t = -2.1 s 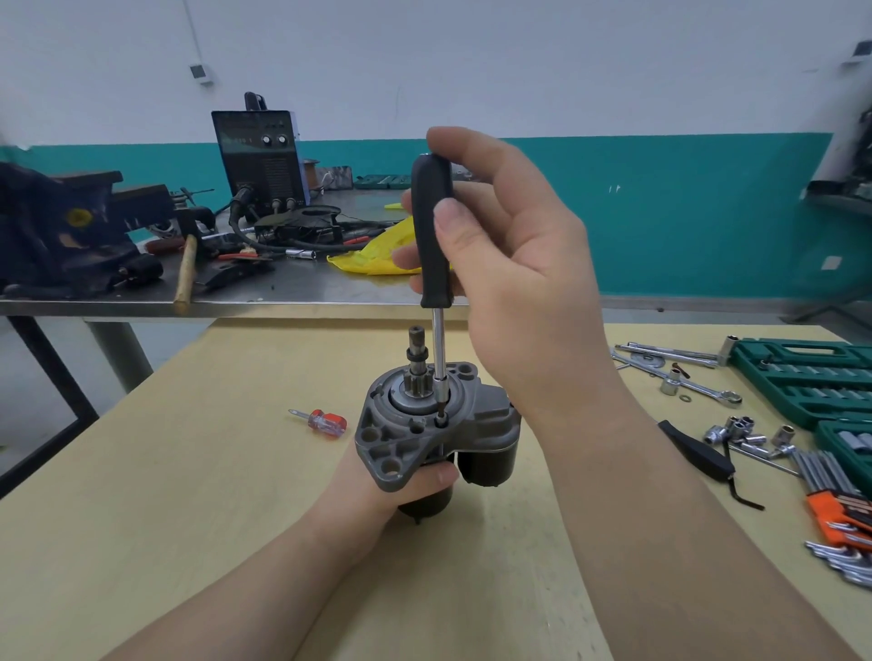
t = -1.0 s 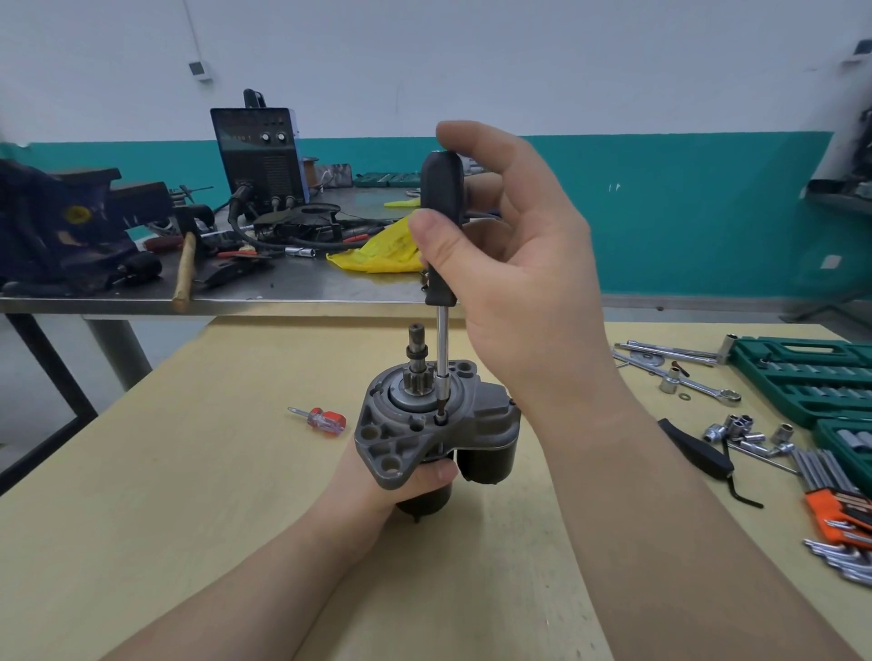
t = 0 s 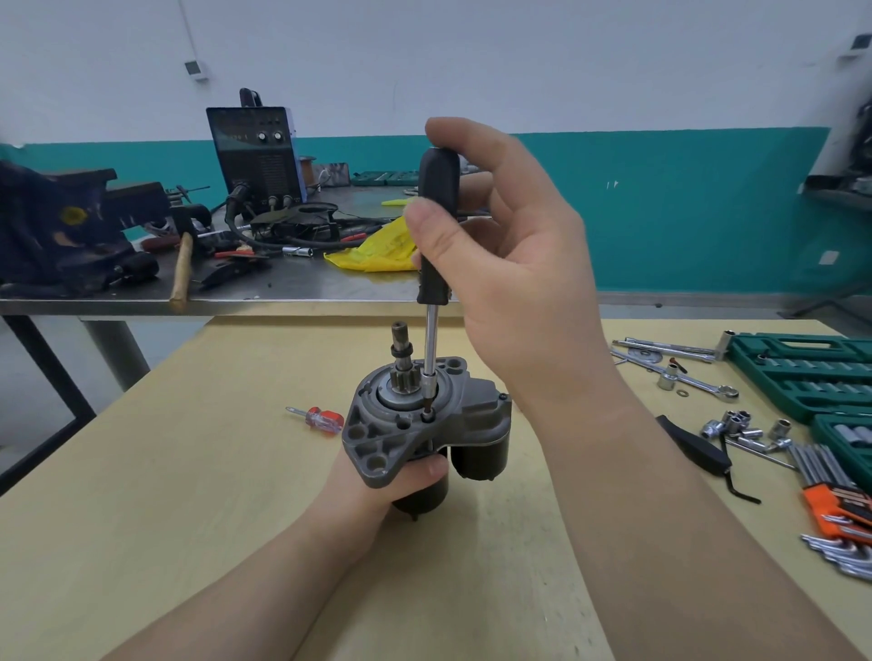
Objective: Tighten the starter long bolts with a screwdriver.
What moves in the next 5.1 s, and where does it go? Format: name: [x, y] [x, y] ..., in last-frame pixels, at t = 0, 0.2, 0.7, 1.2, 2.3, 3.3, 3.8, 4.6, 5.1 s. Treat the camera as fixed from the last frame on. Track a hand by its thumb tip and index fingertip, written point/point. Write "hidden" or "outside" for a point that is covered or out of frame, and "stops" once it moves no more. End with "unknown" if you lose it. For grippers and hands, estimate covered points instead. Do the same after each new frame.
left hand: [424, 491]/[415, 413] [440, 489]/[417, 414] [448, 475]/[430, 416] [445, 462]/[422, 413] [453, 466]/[431, 407] [454, 461]/[432, 430] [445, 471]/[418, 426] [444, 486]/[414, 422] [439, 474]/[425, 433]
right hand: [415, 208]/[425, 135] [436, 209]/[430, 135] [415, 225]/[424, 137] [422, 209]/[424, 139] [433, 203]/[436, 130] [407, 215]/[427, 138] [411, 202]/[428, 137] [418, 203]/[429, 137] [449, 189]/[434, 144]

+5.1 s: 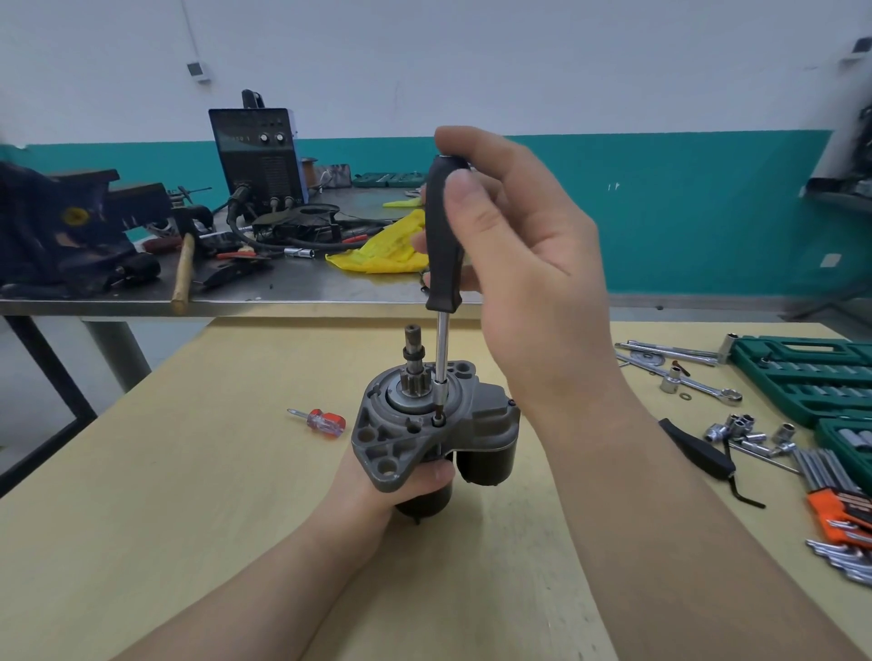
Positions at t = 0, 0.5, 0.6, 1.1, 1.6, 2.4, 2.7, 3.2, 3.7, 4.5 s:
left hand: [441, 478]/[427, 436] [437, 470]/[418, 436] [440, 468]/[431, 426] [449, 466]/[426, 406] [457, 477]/[435, 420] [458, 494]/[426, 420] [451, 481]/[418, 429] [449, 498]/[425, 423] [446, 486]/[436, 401] [456, 486]/[436, 426]
right hand: [454, 192]/[439, 146] [453, 197]/[440, 142] [424, 208]/[435, 142] [435, 188]/[430, 144] [451, 197]/[434, 153] [456, 199]/[432, 148] [447, 196]/[428, 151] [441, 207]/[435, 153] [421, 209]/[433, 144] [427, 202]/[424, 149]

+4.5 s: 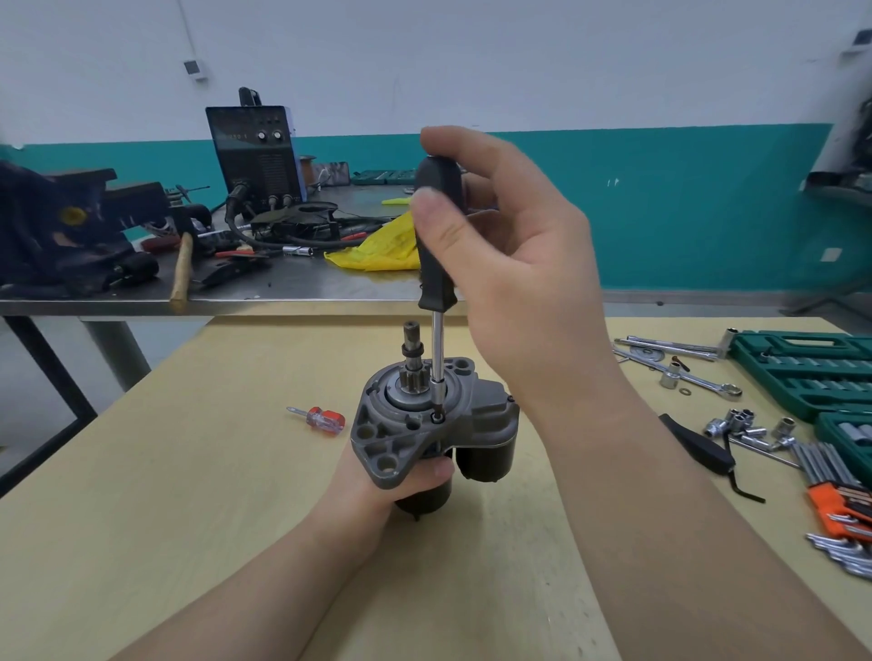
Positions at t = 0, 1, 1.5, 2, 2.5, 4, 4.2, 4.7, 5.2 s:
left hand: [455, 483]/[435, 423] [455, 488]/[435, 423] [451, 472]/[424, 424] [446, 483]/[421, 417] [453, 468]/[421, 416] [454, 465]/[428, 417] [461, 465]/[430, 416] [450, 474]/[426, 424] [446, 468]/[417, 423]
right hand: [423, 197]/[420, 143] [408, 216]/[421, 144] [427, 203]/[428, 151] [446, 200]/[427, 149] [425, 214]/[426, 148] [424, 205]/[424, 146] [446, 196]/[421, 149] [423, 209]/[423, 150] [428, 197]/[419, 151]

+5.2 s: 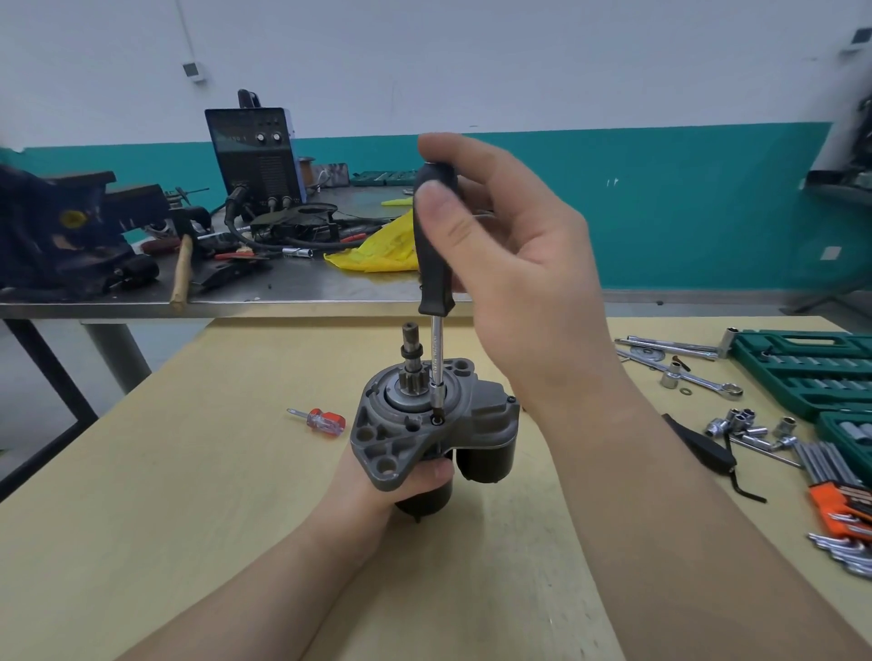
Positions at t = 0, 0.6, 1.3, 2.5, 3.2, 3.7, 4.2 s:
left hand: [446, 469]/[417, 425] [447, 480]/[420, 425] [446, 477]/[435, 428] [450, 471]/[431, 426] [418, 534]/[416, 419] [442, 469]/[423, 427] [446, 468]/[423, 416]
right hand: [427, 199]/[418, 153] [416, 221]/[420, 152] [423, 215]/[423, 154] [419, 214]/[423, 150] [411, 215]/[420, 152] [436, 196]/[421, 160] [434, 208]/[422, 162]

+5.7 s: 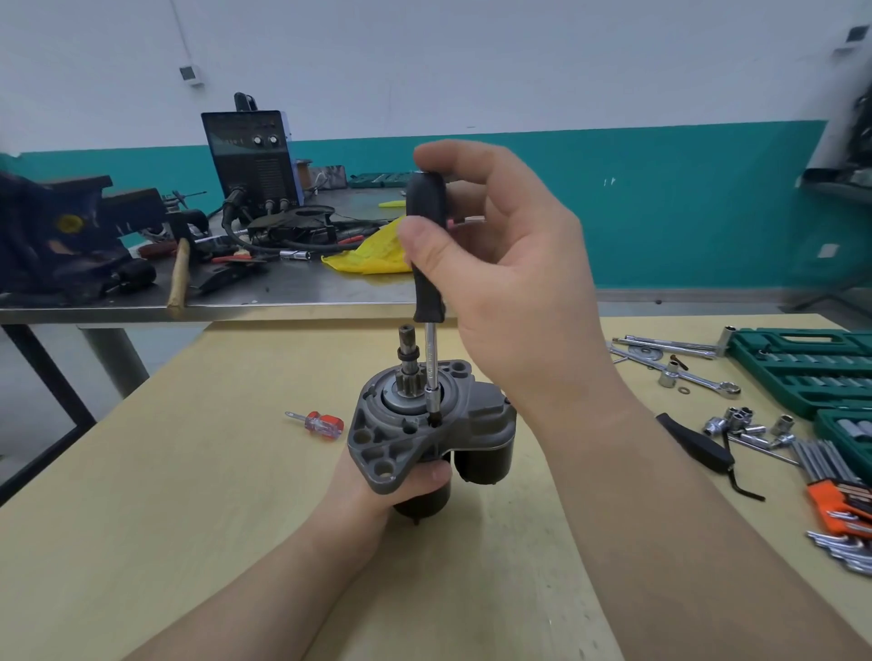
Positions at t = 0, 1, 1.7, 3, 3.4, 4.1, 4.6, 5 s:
left hand: [446, 513]/[420, 425] [446, 493]/[419, 428] [443, 470]/[415, 431] [435, 474]/[415, 436] [436, 473]/[417, 435] [440, 477]/[416, 435] [444, 470]/[424, 422] [438, 472]/[420, 431]
right hand: [408, 220]/[413, 166] [433, 205]/[414, 168] [449, 198]/[423, 169] [407, 219]/[414, 164] [401, 220]/[413, 166] [403, 222]/[413, 167] [402, 209]/[407, 168] [413, 212]/[403, 168]

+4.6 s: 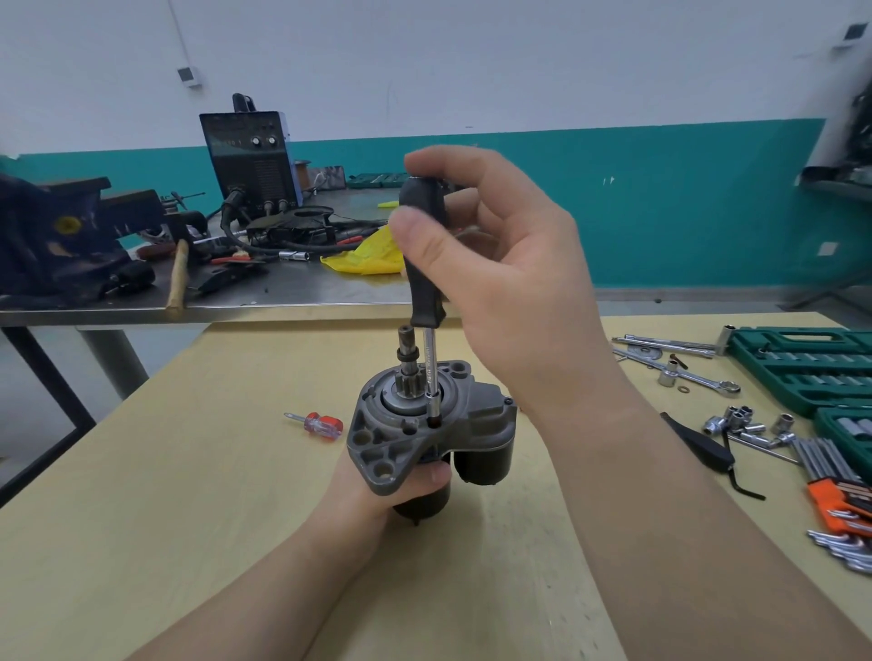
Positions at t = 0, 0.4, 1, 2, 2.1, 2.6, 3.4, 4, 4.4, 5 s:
black-handled screwdriver: [426, 294] [427, 292] [429, 292] [427, 295] [430, 297] [431, 300] [446, 296] [431, 300] [554, 246] [527, 448]
right hand: [399, 209]/[403, 168] [409, 213]/[400, 168] [418, 227]/[414, 170] [431, 241]/[404, 177] [431, 243]/[404, 180] [399, 246]/[417, 201] [420, 229]/[447, 186] [408, 221]/[435, 168] [550, 141]/[577, 85] [473, 404]/[472, 370]

